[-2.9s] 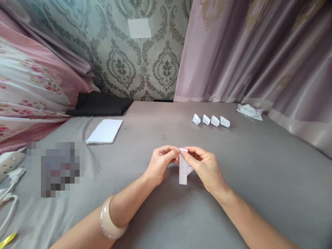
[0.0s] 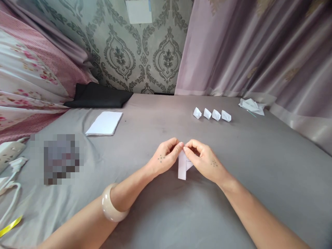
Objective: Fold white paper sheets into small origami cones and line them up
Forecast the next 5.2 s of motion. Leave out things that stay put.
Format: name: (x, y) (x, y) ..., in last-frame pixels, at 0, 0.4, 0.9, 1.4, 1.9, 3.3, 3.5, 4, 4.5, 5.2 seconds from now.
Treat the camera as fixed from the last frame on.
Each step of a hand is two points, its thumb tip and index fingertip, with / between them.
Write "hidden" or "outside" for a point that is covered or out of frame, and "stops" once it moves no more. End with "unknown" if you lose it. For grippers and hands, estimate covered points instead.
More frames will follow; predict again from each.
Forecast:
white folded origami paper: (184, 164) (186, 165) (176, 150) (187, 146) (186, 151) (187, 150) (186, 148) (186, 153) (186, 148) (184, 147)
left hand: (185, 144)/(178, 153) (184, 141)/(178, 154) (177, 137)/(167, 146) (183, 151)/(177, 160) (185, 143)/(185, 144) (183, 141)/(185, 141) (182, 141)/(185, 142) (183, 141)/(187, 143) (180, 139)/(185, 140) (180, 139)/(182, 141)
right hand: (184, 148)/(187, 155) (184, 148)/(186, 158) (191, 152)/(179, 139) (186, 148)/(184, 153) (183, 150)/(189, 159) (193, 145)/(185, 142) (193, 147)/(184, 142) (195, 150)/(183, 145) (193, 149)/(182, 143) (186, 146)/(189, 139)

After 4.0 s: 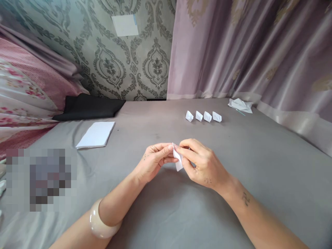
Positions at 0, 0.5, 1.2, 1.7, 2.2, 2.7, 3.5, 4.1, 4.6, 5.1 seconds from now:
white folded origami paper: (177, 158) (177, 153) (176, 152) (174, 154) (177, 157) (178, 164) (174, 168) (172, 168) (182, 155) (182, 156)
left hand: (173, 146)/(178, 148) (171, 145)/(176, 145) (171, 145)/(174, 146) (171, 144)/(173, 148) (174, 147)/(173, 146) (176, 148)/(176, 150) (174, 146)/(168, 157) (174, 145)/(163, 156) (175, 148)/(177, 155) (179, 153)/(181, 156)
right hand: (186, 155)/(173, 151) (183, 154)/(172, 148) (177, 151)/(179, 144) (177, 152)/(170, 146) (178, 149)/(172, 145) (176, 147)/(174, 151) (171, 151)/(174, 159) (170, 152)/(174, 161) (183, 142)/(183, 149) (184, 142)/(183, 149)

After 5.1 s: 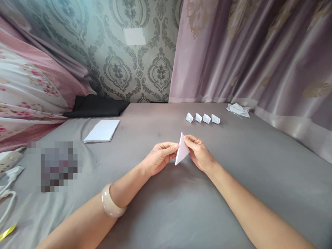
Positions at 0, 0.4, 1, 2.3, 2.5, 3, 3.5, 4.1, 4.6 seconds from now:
white folded origami paper: (182, 149) (179, 152) (176, 144) (174, 152) (177, 153) (179, 156) (175, 150) (175, 152) (178, 148)
left hand: (179, 146)/(181, 150) (182, 155)/(182, 154) (170, 147)/(171, 146) (173, 149)/(174, 137) (177, 149)/(176, 138) (179, 147)/(182, 149) (175, 143)/(176, 146) (176, 145)/(174, 151) (176, 145)/(174, 150)
right hand: (184, 137)/(183, 144) (181, 142)/(180, 149) (179, 148)/(178, 151) (180, 141)/(174, 143) (180, 142)/(177, 147) (179, 145)/(178, 150) (178, 146)/(174, 147) (174, 150)/(172, 156) (175, 150)/(174, 153)

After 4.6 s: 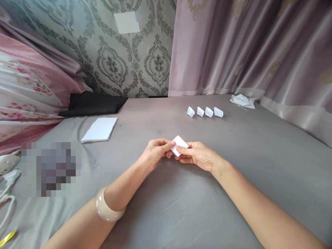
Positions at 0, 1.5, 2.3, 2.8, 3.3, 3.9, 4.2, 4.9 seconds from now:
left hand: (177, 143)/(175, 148) (177, 141)/(174, 147) (168, 152)/(176, 151) (173, 149)/(174, 152) (170, 147)/(171, 150) stops
right hand: (175, 148)/(175, 150) (178, 145)/(177, 151) (183, 147)/(178, 145) (186, 151)/(180, 150) (185, 146)/(183, 150) (184, 145)/(184, 150) (183, 145)/(186, 152) (188, 141)/(187, 141)

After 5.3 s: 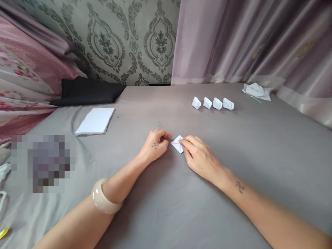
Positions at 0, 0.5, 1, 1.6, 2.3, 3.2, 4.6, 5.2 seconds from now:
white folded origami paper: (178, 144) (178, 143) (179, 143) (179, 145) (187, 150) (182, 139) (179, 140) (179, 141)
left hand: (166, 141)/(172, 140) (170, 141)/(169, 144) (173, 147)/(179, 148) (170, 150)/(172, 152) (167, 141)/(173, 139) (177, 139)/(177, 139) (172, 140)/(169, 145) (172, 141)/(168, 143)
right hand: (186, 147)/(178, 146) (182, 151)/(178, 148) (182, 151)/(177, 141) (179, 139)/(178, 140) (188, 143)/(189, 143) (186, 138)/(182, 140) (184, 141)/(187, 148) (183, 140)/(189, 148)

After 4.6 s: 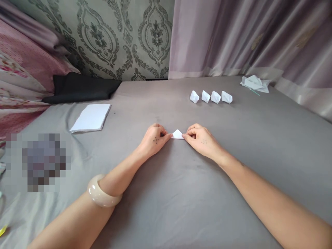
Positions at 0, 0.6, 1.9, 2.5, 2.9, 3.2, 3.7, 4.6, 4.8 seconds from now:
white folded origami paper: (177, 135) (177, 135) (173, 135) (174, 136) (177, 136) (177, 135) (179, 140) (177, 145) (177, 145)
left hand: (171, 135)/(167, 139) (171, 135)/(167, 138) (163, 135)/(170, 135) (167, 142)/(171, 142) (170, 141)/(170, 145) (175, 134)/(171, 138) (179, 139)/(176, 137) (175, 147)/(179, 142) (177, 146)/(180, 143)
right hand: (183, 135)/(185, 142) (182, 135)/(188, 142) (175, 143)/(174, 136) (178, 141)/(175, 137) (183, 144)/(181, 143) (185, 146)/(182, 143) (185, 141)/(184, 145) (183, 143)/(181, 144) (182, 141)/(181, 144)

